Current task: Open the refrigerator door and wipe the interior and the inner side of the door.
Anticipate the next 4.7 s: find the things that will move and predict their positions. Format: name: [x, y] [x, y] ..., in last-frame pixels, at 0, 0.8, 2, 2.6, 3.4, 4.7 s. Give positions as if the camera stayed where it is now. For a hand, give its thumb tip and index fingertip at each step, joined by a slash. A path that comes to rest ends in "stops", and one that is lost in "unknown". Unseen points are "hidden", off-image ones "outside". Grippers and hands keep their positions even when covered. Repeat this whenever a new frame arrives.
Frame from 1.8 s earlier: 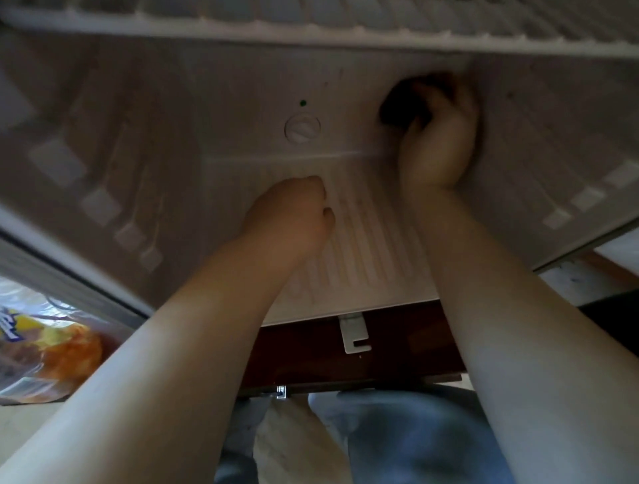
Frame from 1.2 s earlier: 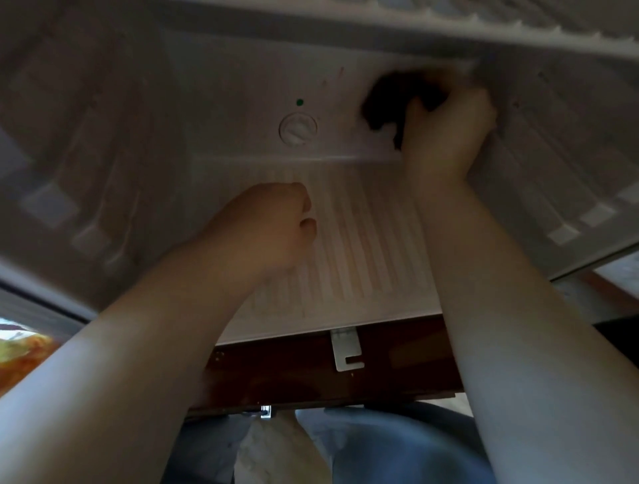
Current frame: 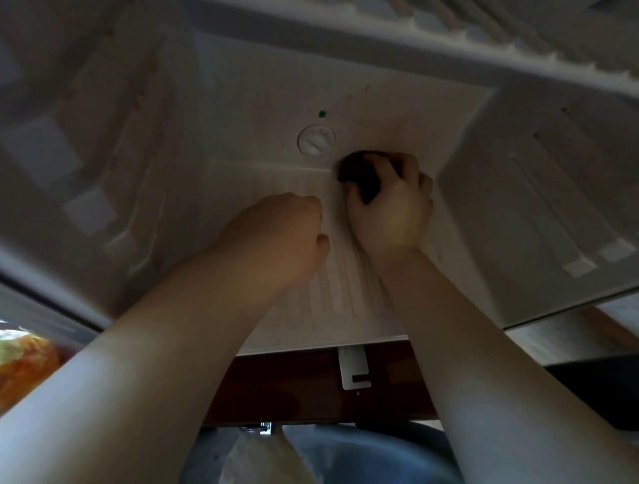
dark brown cloth: [364, 173] [411, 110] [243, 78] [263, 138] [346, 155] [335, 171]
left hand: [326, 231]/[313, 217] [329, 244]/[312, 232] [302, 300]/[308, 279] [307, 295]/[311, 257] [309, 266]/[304, 250] [312, 254]/[305, 238]
right hand: [355, 180]/[365, 156] [398, 145]/[429, 91] [256, 93]/[259, 60] [272, 133]/[263, 108] [367, 162]/[354, 136] [356, 173]/[344, 155]

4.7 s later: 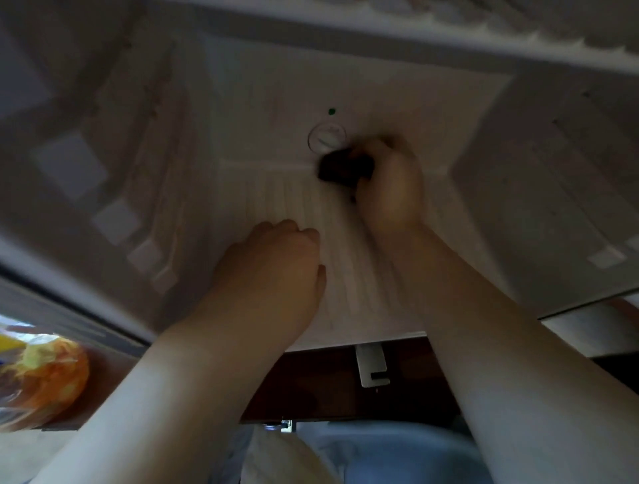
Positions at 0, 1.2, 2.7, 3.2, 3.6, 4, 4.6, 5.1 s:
dark brown cloth: [346, 168] [463, 261] [343, 163] [247, 185] [272, 426] [391, 483] [443, 189] [428, 168]
left hand: [327, 253]/[319, 237] [339, 302]/[328, 277] [227, 377]/[230, 342] [236, 391]/[238, 350] outside [271, 468]/[268, 451] [398, 336]/[388, 333] [436, 307]/[424, 310]
right hand: [368, 170]/[355, 151] [483, 273]/[488, 256] [319, 178]/[326, 168] [236, 208]/[225, 190] [262, 447]/[237, 433] [426, 444]/[429, 431] [456, 197]/[448, 190] [459, 178]/[452, 170]

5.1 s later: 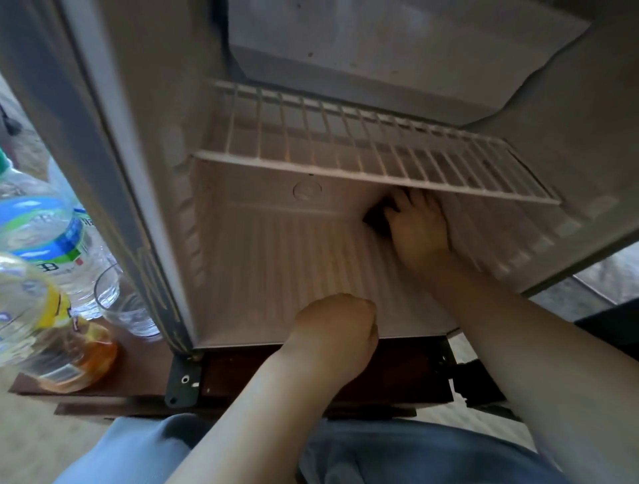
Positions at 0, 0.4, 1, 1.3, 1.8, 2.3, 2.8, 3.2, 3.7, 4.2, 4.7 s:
dark brown cloth: [381, 216] [423, 283] [403, 237] [415, 272] [408, 246] [388, 217] [391, 270] [373, 257] [340, 205] [327, 221] [332, 223]
left hand: [373, 312]/[368, 316] [363, 336]/[358, 338] [360, 300]/[357, 299] [364, 315]/[355, 319] [368, 302]/[356, 303] [363, 301]/[353, 302] [361, 312]/[351, 311] [334, 289]/[332, 280] [337, 266]/[328, 261] [307, 258]/[298, 246] [294, 266]/[294, 252]
right hand: [402, 224]/[399, 218] [433, 320]/[431, 314] [399, 259]/[405, 229] [419, 302]/[419, 272] [418, 265]/[417, 236] [394, 230]/[393, 210] [384, 281]/[401, 266] [381, 252]/[388, 238] [348, 214]/[343, 196] [338, 202]/[337, 197] [320, 238]/[333, 202]

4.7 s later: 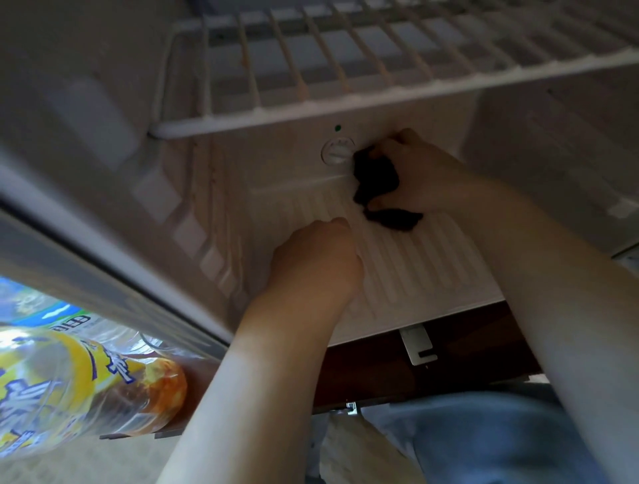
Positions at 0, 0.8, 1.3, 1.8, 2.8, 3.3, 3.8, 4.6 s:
dark brown cloth: [377, 182] [366, 140] [312, 173] [259, 187] [444, 178] [445, 256] [419, 232] [414, 228]
left hand: [346, 246]/[342, 229] [335, 237]/[327, 221] [348, 264]/[338, 258] [326, 287]/[324, 258] [361, 272]/[353, 257] [386, 346]/[375, 307] [398, 280]/[384, 256] [390, 280]/[377, 261]
right hand: [368, 204]/[372, 156] [374, 136]/[366, 110] [306, 178]/[310, 173] [265, 203]/[247, 175] [444, 178]/[438, 180] [454, 266]/[430, 252] [423, 243]/[403, 231] [414, 250]/[398, 233]

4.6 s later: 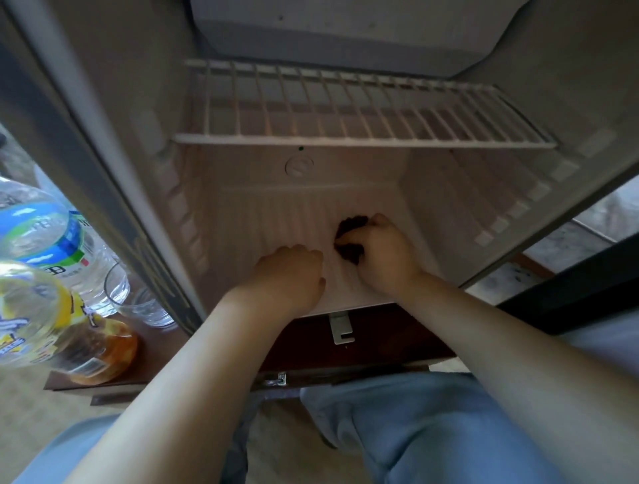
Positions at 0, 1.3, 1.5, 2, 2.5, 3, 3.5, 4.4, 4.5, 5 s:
dark brown cloth: [350, 237] [370, 349] [353, 373] [380, 406] [366, 282] [284, 298] [320, 300] [230, 271] [241, 275] hidden
left hand: [324, 274]/[317, 260] [261, 381]/[271, 342] [215, 429]/[229, 379] outside/[169, 443] [188, 377]/[198, 354] [184, 369]/[195, 357] [207, 374]/[216, 351] [129, 308]/[130, 278] [102, 292]/[110, 258] unknown
right hand: [348, 255]/[338, 240] [382, 335]/[344, 317] [378, 356]/[366, 324] [405, 388]/[395, 353] [388, 285]/[378, 258] [297, 329]/[270, 302] [330, 303]/[316, 281] [236, 288]/[232, 265] [250, 288]/[242, 258] unknown

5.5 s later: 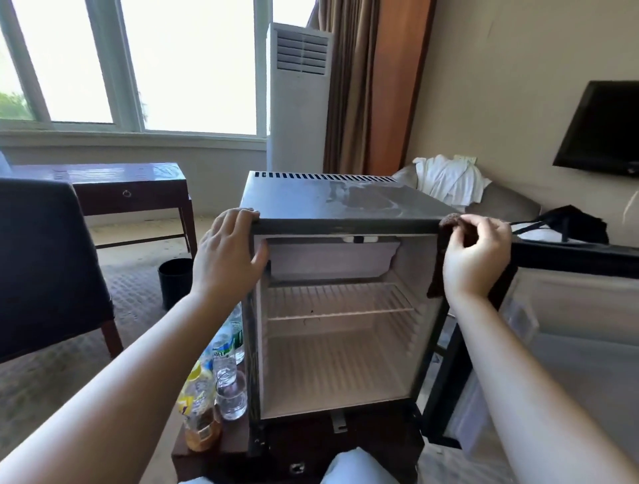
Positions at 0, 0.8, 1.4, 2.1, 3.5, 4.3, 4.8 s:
dark brown cloth: [445, 247] [370, 246] [311, 239] [269, 235] [261, 394] [253, 402] [257, 389]
left hand: [261, 241]/[254, 217] [256, 238]/[254, 218] [248, 231]/[255, 218] [190, 253]/[205, 224] [187, 332]/[199, 319] [196, 371]/[208, 359] [229, 420]/[233, 414]
right hand: [460, 230]/[462, 223] [380, 224]/[381, 220] [312, 219]/[314, 218] [270, 221]/[271, 219] [264, 375]/[252, 372] [255, 377]/[246, 373] [265, 360]/[257, 355]

